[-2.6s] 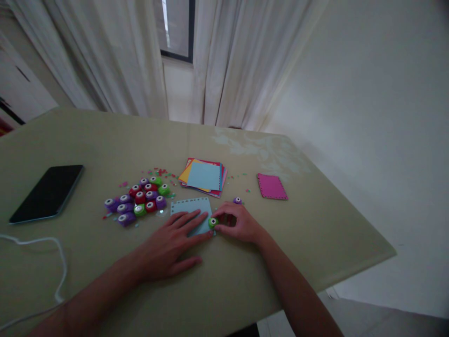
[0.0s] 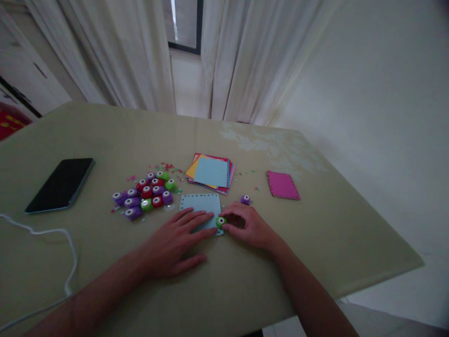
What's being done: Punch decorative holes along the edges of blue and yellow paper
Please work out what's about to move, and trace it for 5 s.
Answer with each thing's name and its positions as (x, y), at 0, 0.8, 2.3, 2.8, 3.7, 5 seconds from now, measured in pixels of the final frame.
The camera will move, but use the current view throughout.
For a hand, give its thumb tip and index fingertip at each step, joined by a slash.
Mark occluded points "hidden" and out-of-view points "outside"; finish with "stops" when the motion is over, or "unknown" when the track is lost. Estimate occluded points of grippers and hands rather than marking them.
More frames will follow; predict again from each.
right hand: (222, 226)/(219, 219) (223, 228)/(219, 220) (225, 229)/(220, 219) (226, 228)/(223, 219) (223, 224)/(229, 222) (220, 226)/(229, 218)

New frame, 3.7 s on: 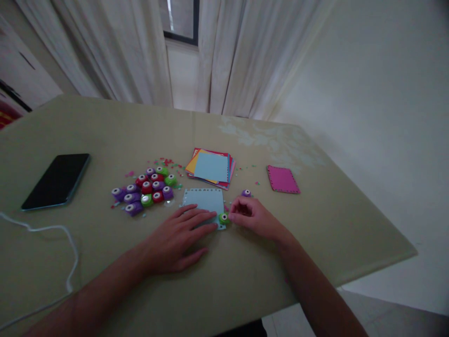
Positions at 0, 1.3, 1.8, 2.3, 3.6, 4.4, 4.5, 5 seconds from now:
light blue paper square with punched edges: (204, 207) (203, 206) (203, 206) (203, 205) (206, 210) (204, 217) (204, 216) (200, 209)
green craft punch: (224, 218) (223, 218) (226, 218) (226, 217) (243, 196) stops
purple craft punch: (168, 193) (168, 193) (168, 193) (168, 193) (168, 193) (190, 182) (195, 186) (225, 204)
left hand: (202, 247)/(220, 227) (204, 249)/(219, 231) (205, 250)/(219, 231) (206, 250)/(220, 231) (205, 250)/(221, 228) (209, 258)/(222, 229) stops
right hand: (225, 218)/(231, 217) (222, 220)/(230, 212) (226, 220)/(229, 213) (226, 220)/(230, 213) (245, 199)/(241, 193) (190, 185)/(187, 183) (199, 185)/(195, 181) (223, 206)/(219, 204)

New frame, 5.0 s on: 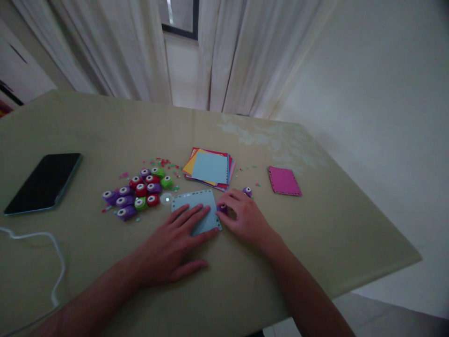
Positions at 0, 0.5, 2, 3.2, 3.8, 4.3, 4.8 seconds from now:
purple craft punch: (223, 208) (223, 208) (220, 214) (216, 215) (216, 215) stops
right hand: (221, 210)/(218, 208) (222, 213)/(218, 206) (222, 219)/(217, 212) (219, 218)/(215, 214) (219, 218)/(215, 214) (220, 219)/(215, 218) (218, 222)/(213, 224)

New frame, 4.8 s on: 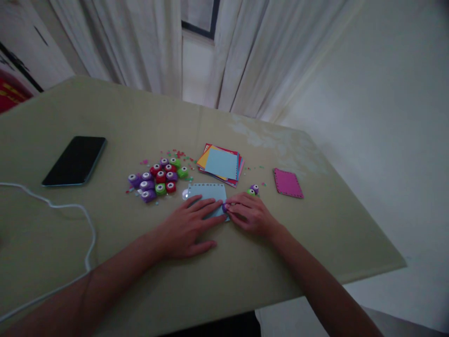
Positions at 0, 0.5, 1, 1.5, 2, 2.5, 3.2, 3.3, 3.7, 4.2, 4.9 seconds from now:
purple craft punch: (226, 208) (226, 209) (239, 201) (247, 195) (247, 195) hidden hidden hidden hidden hidden hidden
red craft punch: (170, 187) (170, 187) (170, 187) (170, 187) (198, 179) (233, 195) stops
right hand: (230, 212)/(225, 214) (228, 212)/(224, 212) (237, 201)/(235, 199) (203, 195)/(198, 190) (191, 184)/(193, 180) (232, 199)/(227, 195) (231, 201)/(228, 195) (231, 200)/(228, 195) (231, 201)/(228, 197) (233, 204)/(227, 197) (231, 205)/(229, 198)

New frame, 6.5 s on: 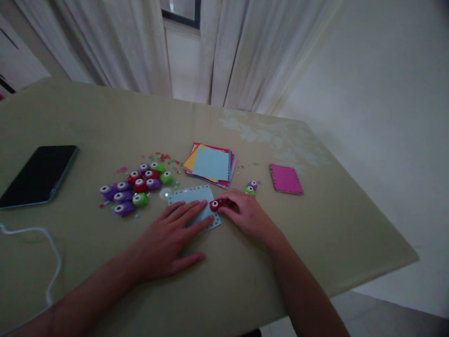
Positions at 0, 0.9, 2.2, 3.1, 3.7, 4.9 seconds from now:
red craft punch: (215, 205) (214, 206) (213, 207) (214, 207) (213, 207) (239, 197)
right hand: (219, 209)/(214, 204) (210, 206)/(216, 201) (212, 206)/(222, 201) (212, 207)/(224, 201) (212, 202)/(218, 198) (165, 182)/(158, 171)

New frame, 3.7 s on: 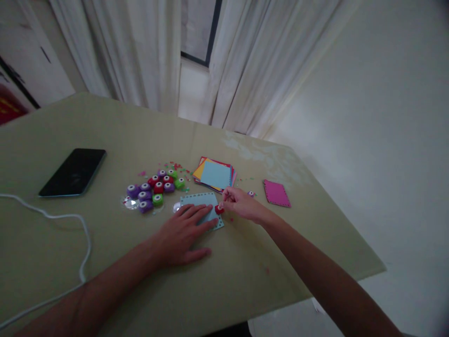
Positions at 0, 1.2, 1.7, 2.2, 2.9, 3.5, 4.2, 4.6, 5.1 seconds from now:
light blue paper square with punched edges: (203, 212) (199, 214) (204, 211) (204, 211) (202, 216) (203, 222) stops
red craft punch: (220, 209) (240, 203) (240, 203) (242, 171) stops
green craft punch: (180, 183) (180, 183) (180, 183) (180, 183) (200, 184) (223, 209) (223, 206) (222, 208) (220, 212)
right hand: (217, 206)/(223, 203) (179, 186)/(174, 177) (238, 206)/(236, 201) (239, 170)/(240, 168) (195, 188)/(195, 182) (225, 213)/(218, 203) (224, 213)/(225, 205) (223, 214)/(224, 208) (222, 215)/(219, 209)

